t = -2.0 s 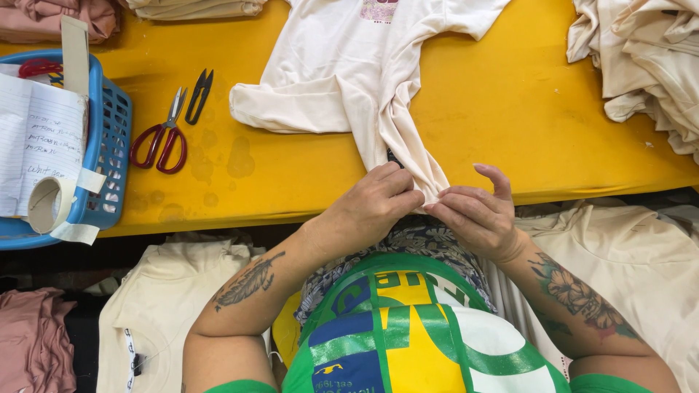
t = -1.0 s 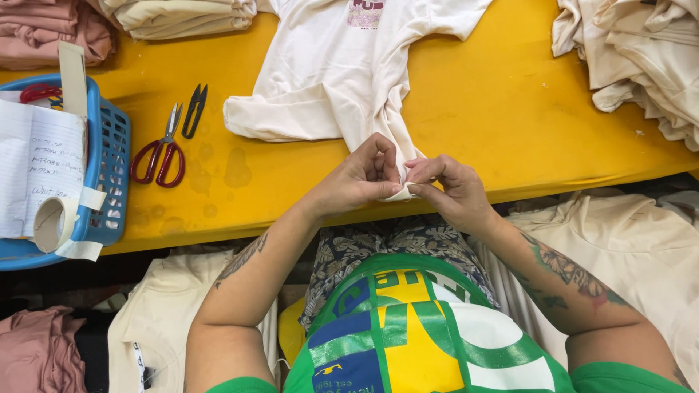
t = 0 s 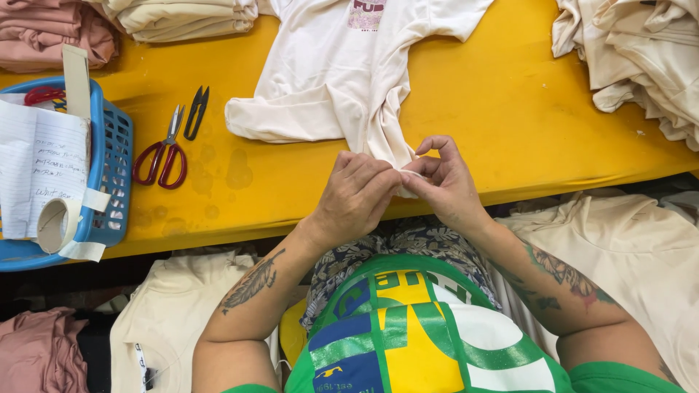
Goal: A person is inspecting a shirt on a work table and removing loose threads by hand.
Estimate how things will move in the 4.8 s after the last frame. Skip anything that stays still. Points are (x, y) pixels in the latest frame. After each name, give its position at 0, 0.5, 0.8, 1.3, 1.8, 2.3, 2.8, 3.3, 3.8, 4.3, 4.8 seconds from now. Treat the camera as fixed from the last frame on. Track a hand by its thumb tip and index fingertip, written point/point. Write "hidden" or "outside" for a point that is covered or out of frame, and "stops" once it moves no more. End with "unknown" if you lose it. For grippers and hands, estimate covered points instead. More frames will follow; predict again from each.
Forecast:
left hand: (402, 188)/(405, 180) (385, 173)/(387, 167) (379, 170)/(382, 165) (381, 166)/(383, 165) (396, 168)/(403, 163) (373, 146)/(378, 146) (360, 156)/(365, 154) (342, 160)/(345, 157) (367, 152)/(369, 151) (371, 151)/(374, 151) (368, 140)/(371, 139)
right hand: (402, 177)/(414, 153) (392, 169)/(406, 138) (387, 165)/(398, 134) (385, 168)/(401, 143) (394, 164)/(415, 142) (393, 167)/(412, 145) (399, 173)/(414, 149) (406, 166)/(420, 146) (403, 165)/(399, 155) (380, 170)/(380, 169) (405, 155)/(397, 150)

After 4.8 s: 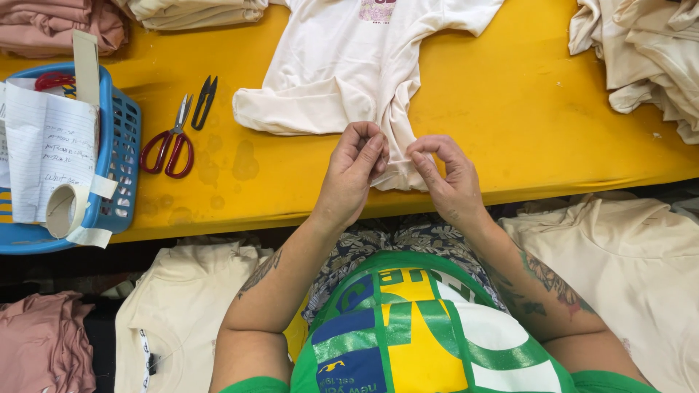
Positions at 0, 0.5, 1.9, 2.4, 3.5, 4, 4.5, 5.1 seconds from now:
left hand: (378, 138)/(381, 137) (394, 185)/(401, 183) (401, 186)/(409, 183) (399, 186)/(407, 183) (400, 186)/(407, 185) (403, 185)/(406, 184) (400, 184)/(407, 176) (402, 188)/(411, 180)
right hand: (415, 154)/(407, 149) (411, 179)/(408, 178) (418, 178)/(411, 182) (420, 177)/(412, 184) (417, 179)/(410, 186) (414, 180)/(411, 186) (415, 181)/(410, 185) (407, 184)/(400, 184)

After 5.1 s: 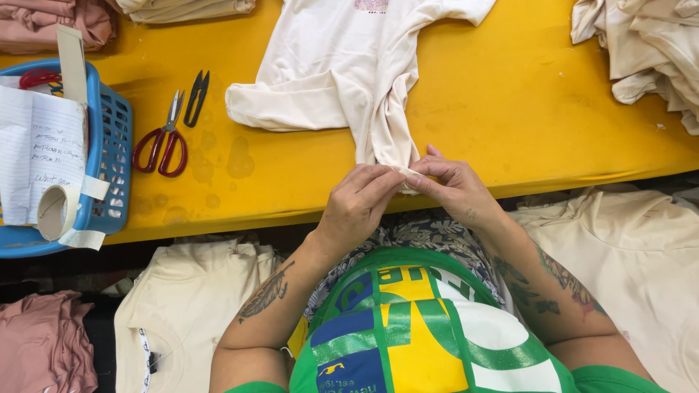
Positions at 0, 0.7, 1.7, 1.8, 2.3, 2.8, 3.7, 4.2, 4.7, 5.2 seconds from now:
cream T-shirt with pink chest print: (362, 69) (367, 69) (379, 67) (379, 67) (370, 65) (367, 65) (366, 67) (366, 66) (366, 66) (360, 65)
left hand: (399, 184)/(409, 176) (404, 182)/(411, 173) (408, 162)/(414, 155) (401, 157)/(407, 151) (358, 155)/(364, 152) (327, 168)/(333, 162) (387, 197)/(401, 184) (391, 190)/(404, 182) (390, 182)/(400, 179) (367, 179)/(374, 174)
right hand: (405, 180)/(397, 179) (406, 177)/(399, 179) (408, 172)/(398, 175) (409, 171)/(399, 175) (414, 170)/(402, 175) (413, 179)/(403, 178) (414, 183)/(405, 179) (412, 181)/(403, 181) (411, 182)/(403, 183) (379, 176)/(379, 175)

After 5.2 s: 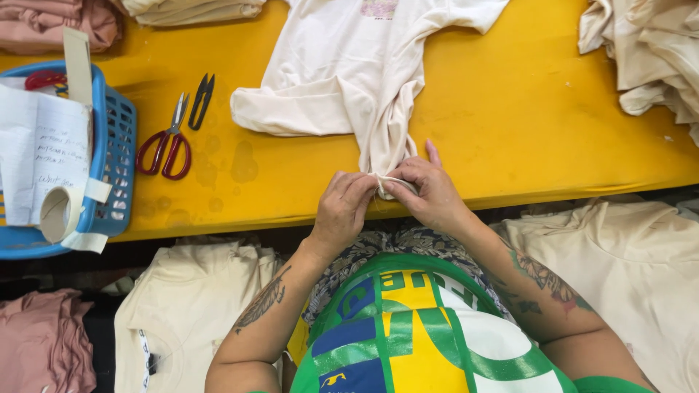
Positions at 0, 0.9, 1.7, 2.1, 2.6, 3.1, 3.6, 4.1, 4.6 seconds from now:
left hand: (374, 188)/(381, 183) (355, 193)/(361, 186) (361, 193)/(366, 184) (367, 191)/(372, 182) (356, 186)/(360, 184) (364, 182)/(373, 179) (358, 172)/(359, 170) (360, 162)/(360, 157) (337, 168)/(341, 162)
right hand: (386, 185)/(385, 184) (362, 193)/(365, 191) (366, 188)/(366, 186) (368, 184)/(366, 184) (365, 182)/(365, 183) (371, 181)/(368, 181) (367, 179)/(368, 182) (368, 179)/(367, 179) (378, 179)/(370, 177)

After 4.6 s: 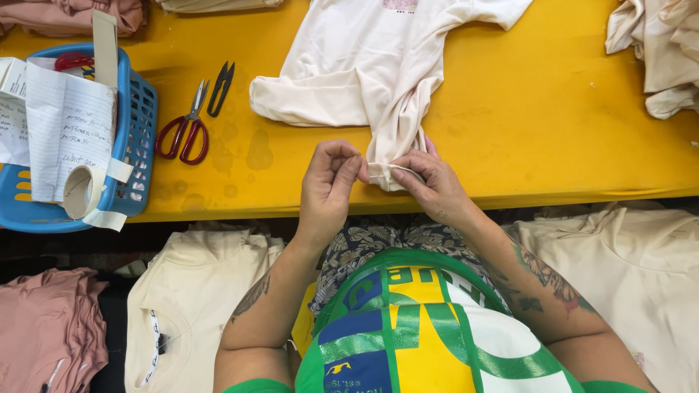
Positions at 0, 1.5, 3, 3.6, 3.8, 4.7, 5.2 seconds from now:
left hand: (352, 158)/(357, 153) (395, 189)/(407, 184) (401, 185)/(411, 183) (400, 185)/(407, 176) (384, 177)/(387, 168) (356, 180)/(367, 172) (370, 184)/(374, 175)
right hand: (392, 172)/(384, 170) (421, 183)/(412, 185) (419, 183)/(412, 187) (411, 182)/(409, 185) (398, 175)/(398, 176) (367, 179)/(373, 179) (371, 178)/(376, 179)

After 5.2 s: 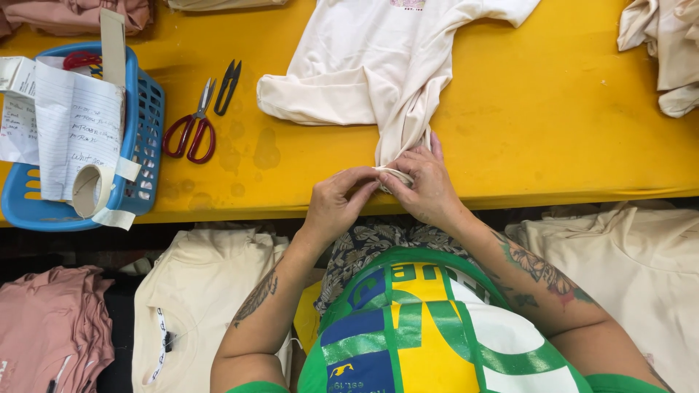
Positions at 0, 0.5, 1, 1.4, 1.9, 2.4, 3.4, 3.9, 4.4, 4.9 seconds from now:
left hand: (378, 183)/(382, 173) (381, 176)/(387, 171) (384, 175)/(388, 166) (384, 169)/(385, 168) (388, 166)/(393, 159) (362, 142)/(367, 136) (326, 146)/(334, 142) (351, 150)/(357, 140) (207, 137)/(196, 125) (201, 106)/(195, 98)
right hand: (379, 176)/(383, 177) (386, 169)/(387, 171) (389, 169)/(386, 171) (385, 172)/(385, 171) (390, 166)/(388, 167) (386, 167)/(386, 167) (388, 167)/(383, 165) (419, 187)/(418, 163) (399, 189)/(405, 179) (398, 186)/(404, 183)

